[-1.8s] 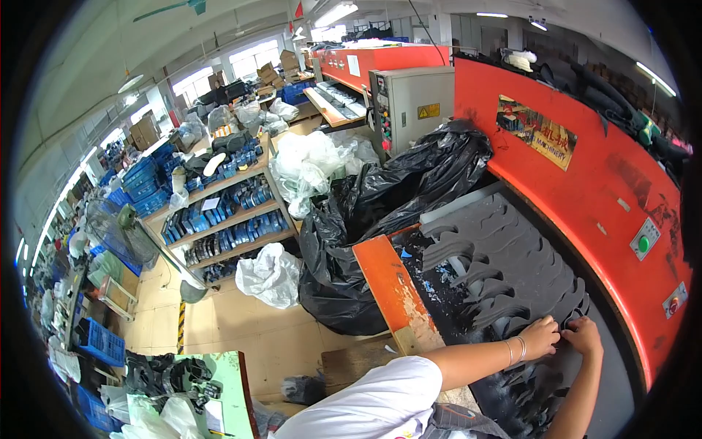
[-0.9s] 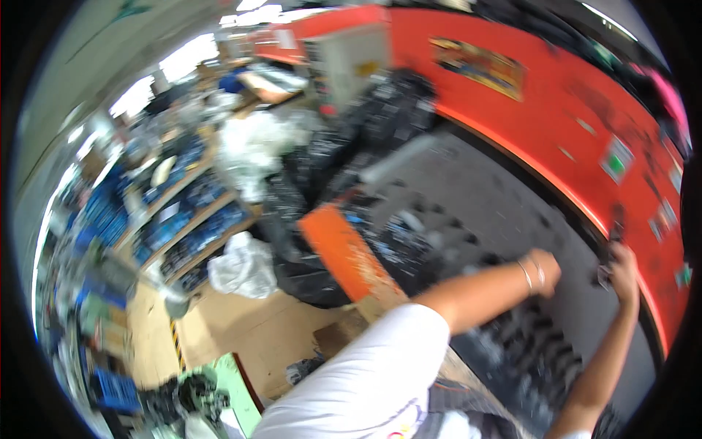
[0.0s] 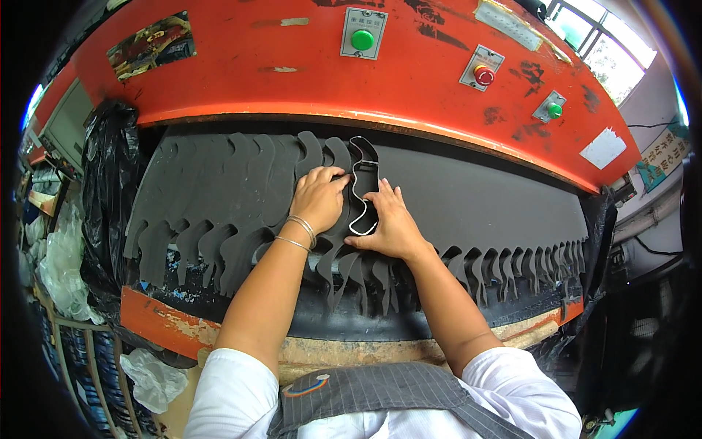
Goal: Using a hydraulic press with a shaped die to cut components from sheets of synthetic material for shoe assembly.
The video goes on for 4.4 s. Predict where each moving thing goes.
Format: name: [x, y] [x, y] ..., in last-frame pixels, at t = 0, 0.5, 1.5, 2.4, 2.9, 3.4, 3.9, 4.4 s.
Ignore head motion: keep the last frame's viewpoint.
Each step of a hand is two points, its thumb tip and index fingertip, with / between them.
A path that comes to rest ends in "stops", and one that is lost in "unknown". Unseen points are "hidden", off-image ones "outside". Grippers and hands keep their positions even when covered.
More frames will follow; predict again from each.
curved metal cutting die: [363, 185] [403, 180] [403, 180] [403, 180] [403, 180] [412, 206] [430, 190] [419, 190]
sliding press table with orange and wooden edge: [351, 327] [351, 327] [383, 207] [404, 228] [335, 350] stops
left hand: [339, 193]/[347, 178] [356, 152]/[353, 152] [412, 247]/[403, 240] [405, 256]/[393, 252] [414, 303]/[399, 297] [418, 242]/[410, 233] [420, 264]/[404, 228] [368, 195]/[373, 182]
right hand: [349, 244]/[366, 196] [479, 158]/[505, 128] [417, 250]/[403, 250] [453, 264]/[456, 243] [466, 303]/[458, 288] [419, 217]/[416, 192] [433, 172]/[426, 174] [417, 216]/[414, 184]

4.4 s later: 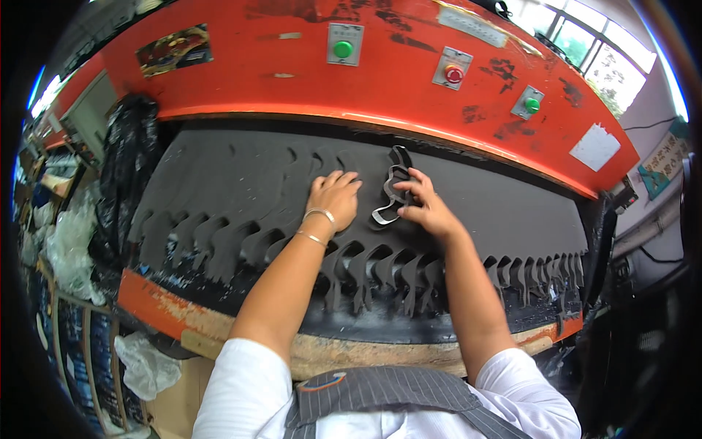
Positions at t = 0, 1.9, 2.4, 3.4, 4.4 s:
curved metal cutting die: [394, 187] hidden hidden [394, 176] [402, 140]
sliding press table with orange and wooden edge: [356, 329] [385, 210] [366, 234] [350, 311] [350, 311]
left hand: [351, 196]/[358, 184] [396, 260]/[394, 258] [398, 266]/[381, 257] [400, 275]/[387, 269] [373, 207]/[366, 199]
right hand: [397, 216]/[396, 185] [406, 230]/[402, 205] [435, 271]/[438, 247] [466, 285]/[462, 279] [397, 143]/[397, 153]

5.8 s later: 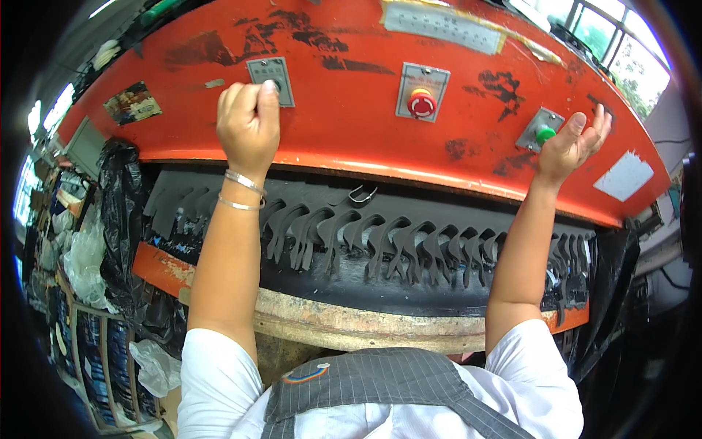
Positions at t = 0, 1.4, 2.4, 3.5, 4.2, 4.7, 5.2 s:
curved metal cutting die: [362, 193] hidden [347, 208] [379, 194] [379, 194] hidden hidden
sliding press table with orange and wooden edge: [362, 299] [356, 328] [348, 334] [348, 334] [348, 334] [348, 334] [338, 241]
left hand: [279, 86]/[274, 100] [378, 376]/[371, 370] [352, 242]/[341, 223] [360, 206]/[370, 194] [332, 162]/[333, 159] [343, 177]/[339, 180] [389, 278]/[377, 262]
right hand: [572, 112]/[592, 100] [438, 376]/[455, 351] [358, 218]/[362, 197] [367, 254]/[385, 208] [423, 191]/[459, 148] [485, 123]/[513, 107] [398, 268]/[389, 245]

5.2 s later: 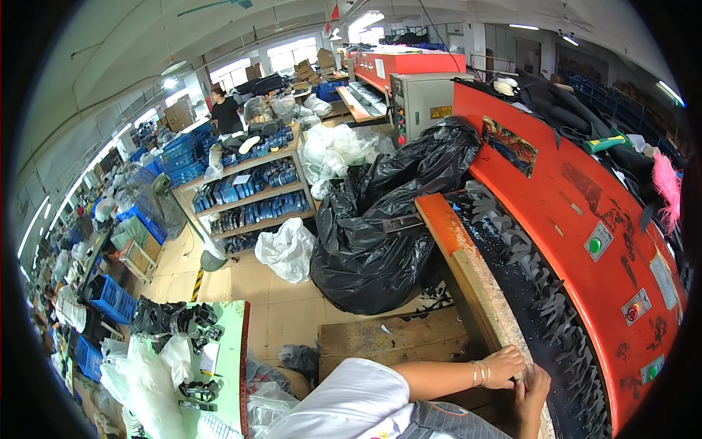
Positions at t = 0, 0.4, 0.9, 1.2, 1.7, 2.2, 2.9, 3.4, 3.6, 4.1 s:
sliding press table with orange and wooden edge: [526, 335] [530, 349] [533, 347] [513, 350] [479, 365] stops
left hand: [513, 386]/[520, 370] [503, 387]/[516, 370] [501, 372]/[511, 362] [487, 404]/[489, 383] [534, 351]/[540, 341] [541, 343]/[549, 332] [557, 325]/[572, 324] [565, 307]/[573, 301] [580, 239]/[578, 240] [555, 338]/[537, 347]
right hand: [521, 386]/[536, 368] [516, 438]/[542, 430] [517, 438]/[536, 433] outside [545, 343]/[561, 329] [564, 337]/[564, 333] [534, 350]/[564, 342] [553, 349]/[586, 340] unknown

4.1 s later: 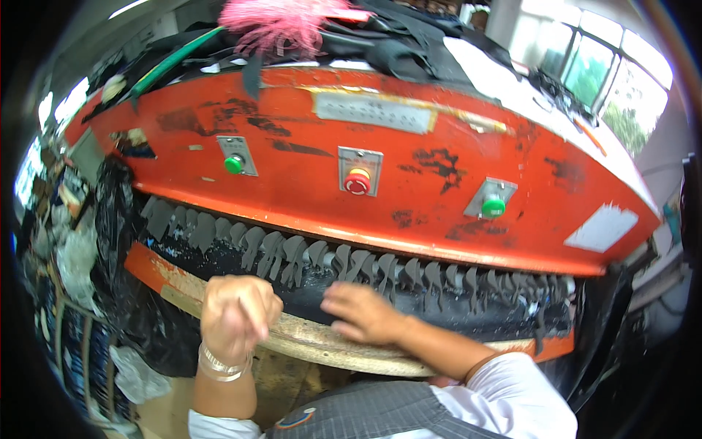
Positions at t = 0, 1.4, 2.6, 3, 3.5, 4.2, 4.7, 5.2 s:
curved metal cutting die: hidden hidden [409, 200] [413, 216] [405, 227] hidden hidden hidden
sliding press table with orange and wooden edge: [346, 313] [395, 280] [371, 335] [371, 335] [371, 335] [371, 335] [329, 298] [338, 300]
left hand: [230, 317]/[256, 330] [345, 323]/[332, 320] [384, 228]/[390, 212] [391, 226]/[397, 210] [384, 225]/[393, 211] [341, 261]/[328, 267] [418, 350]/[406, 350] [405, 342]/[391, 343]
right hand: [337, 327]/[326, 305] [417, 342]/[427, 327] [416, 217]/[411, 214] [395, 267]/[413, 223] [390, 265]/[410, 223] [424, 262]/[435, 228] [439, 375]/[456, 337] [437, 365]/[457, 343]

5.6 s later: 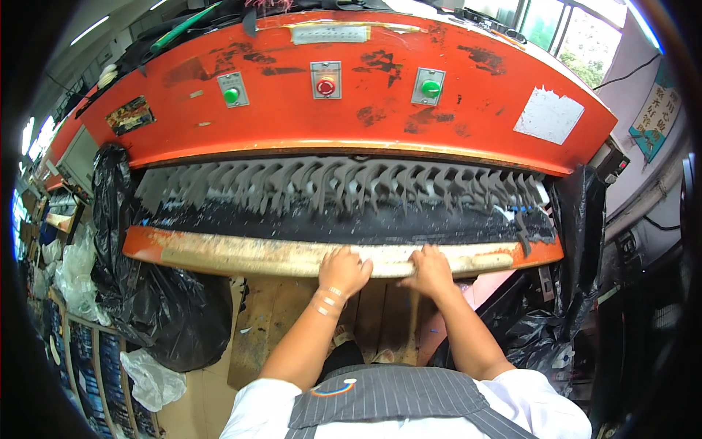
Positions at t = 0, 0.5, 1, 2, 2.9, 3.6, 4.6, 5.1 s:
curved metal cutting die: hidden [367, 168] [392, 131] [388, 160] hidden hidden [386, 170] [395, 157]
sliding press table with orange and wooden edge: [351, 230] [364, 215] [364, 215] [364, 215] [364, 215] [392, 233] [377, 271] [377, 271]
left hand: [369, 263]/[357, 266] [366, 191]/[358, 176] [372, 166]/[375, 159] [371, 165]/[376, 157] [369, 257]/[364, 258] [388, 259]/[378, 262] [386, 195]/[378, 182] [395, 194]/[393, 185]
right hand: [401, 284]/[415, 261] [376, 182]/[375, 176] [396, 152]/[394, 151] [383, 199]/[392, 162] [396, 244]/[396, 218] [447, 277]/[456, 253] [400, 190]/[399, 180] [403, 167]/[401, 166]

